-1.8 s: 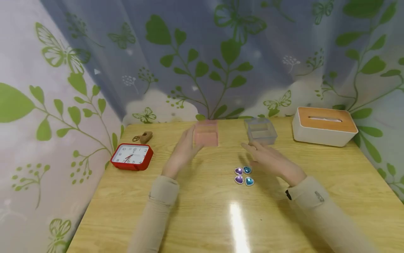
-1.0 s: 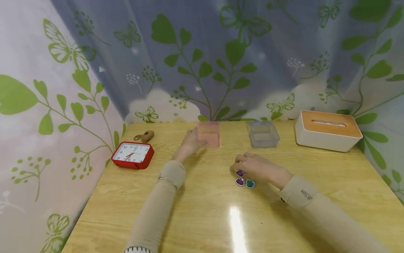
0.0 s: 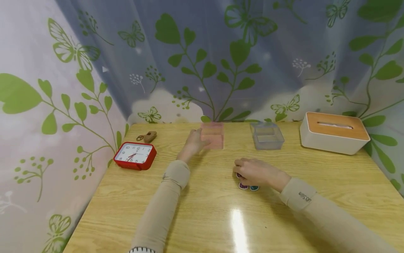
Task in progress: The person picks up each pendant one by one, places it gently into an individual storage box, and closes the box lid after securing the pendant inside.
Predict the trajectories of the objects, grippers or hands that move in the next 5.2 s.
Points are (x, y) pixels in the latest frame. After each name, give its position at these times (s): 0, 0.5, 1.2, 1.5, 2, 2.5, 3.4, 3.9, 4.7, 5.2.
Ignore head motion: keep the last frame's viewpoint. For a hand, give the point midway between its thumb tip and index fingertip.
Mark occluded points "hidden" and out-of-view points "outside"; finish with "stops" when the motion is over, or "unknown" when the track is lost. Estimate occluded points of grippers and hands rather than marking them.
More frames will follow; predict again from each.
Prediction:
purple heart pendant: (239, 175) (233, 160) (221, 140) (218, 137) (212, 135) (210, 134) (210, 137) stops
right hand: (237, 174) (230, 160) (218, 139) (215, 138) (211, 135) (207, 136) (204, 135) (212, 124) (229, 159) (237, 178)

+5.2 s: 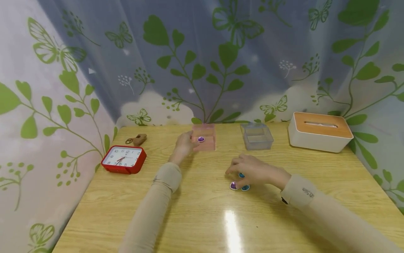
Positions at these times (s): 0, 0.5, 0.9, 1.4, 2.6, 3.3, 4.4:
purple heart pendant: (234, 186) (235, 185) (234, 185) (233, 183) (212, 139) (209, 135) (206, 146)
right hand: (228, 179) (232, 185) (231, 185) (232, 183) (212, 139) (208, 135) (214, 125)

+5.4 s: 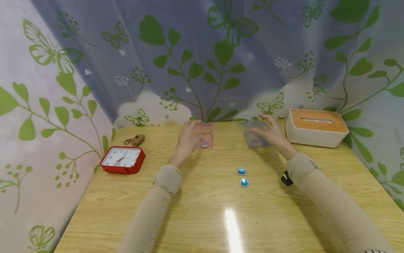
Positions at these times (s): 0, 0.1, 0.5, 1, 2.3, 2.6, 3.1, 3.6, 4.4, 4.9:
blue heart pendant: (241, 171) (241, 171) (241, 171) (241, 171) (243, 166) (245, 156) (242, 144) (242, 135) (243, 134) hidden
left hand: (203, 129) (211, 131) (239, 155) (243, 169) (243, 165) (245, 157) (242, 145) (242, 136) (243, 134) (243, 133)
right hand: (254, 121) (256, 121) (259, 128) (256, 130) (256, 130) (256, 130) (254, 131) stops

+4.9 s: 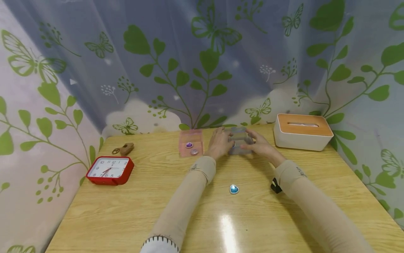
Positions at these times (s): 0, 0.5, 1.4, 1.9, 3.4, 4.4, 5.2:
blue heart pendant: (234, 189) (234, 189) (234, 189) (234, 188) (236, 157) (241, 140) (237, 151)
left hand: (232, 138) (235, 136) (238, 179) (233, 187) (234, 157) (240, 140) (241, 139)

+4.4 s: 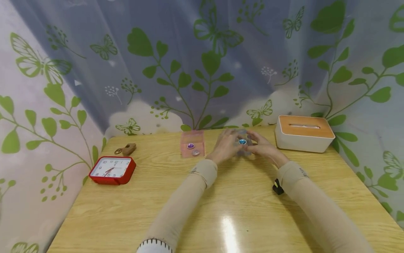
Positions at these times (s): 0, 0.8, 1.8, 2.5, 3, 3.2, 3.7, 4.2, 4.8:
blue heart pendant: (242, 141) (237, 150) stops
left hand: (241, 141) (242, 140) (222, 127) (229, 126) (227, 125) (227, 124) (229, 128) (231, 130) (232, 136)
right hand: (243, 138) (244, 138) (249, 120) (247, 122) (247, 120) (247, 121) (248, 125) (246, 127) (245, 134)

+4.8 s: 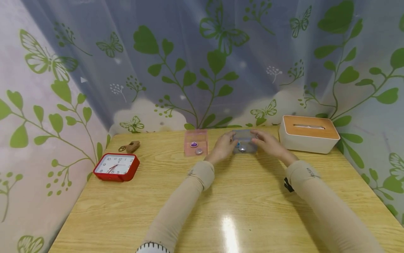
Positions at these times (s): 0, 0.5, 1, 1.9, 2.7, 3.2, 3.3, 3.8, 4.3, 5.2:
left hand: (235, 135) (235, 138) (235, 134) (187, 127) (189, 127) (189, 126) (188, 125) (190, 125) (187, 128) (190, 136)
right hand: (249, 134) (248, 137) (247, 133) (209, 126) (207, 126) (208, 124) (208, 124) (206, 126) (206, 127) (202, 135)

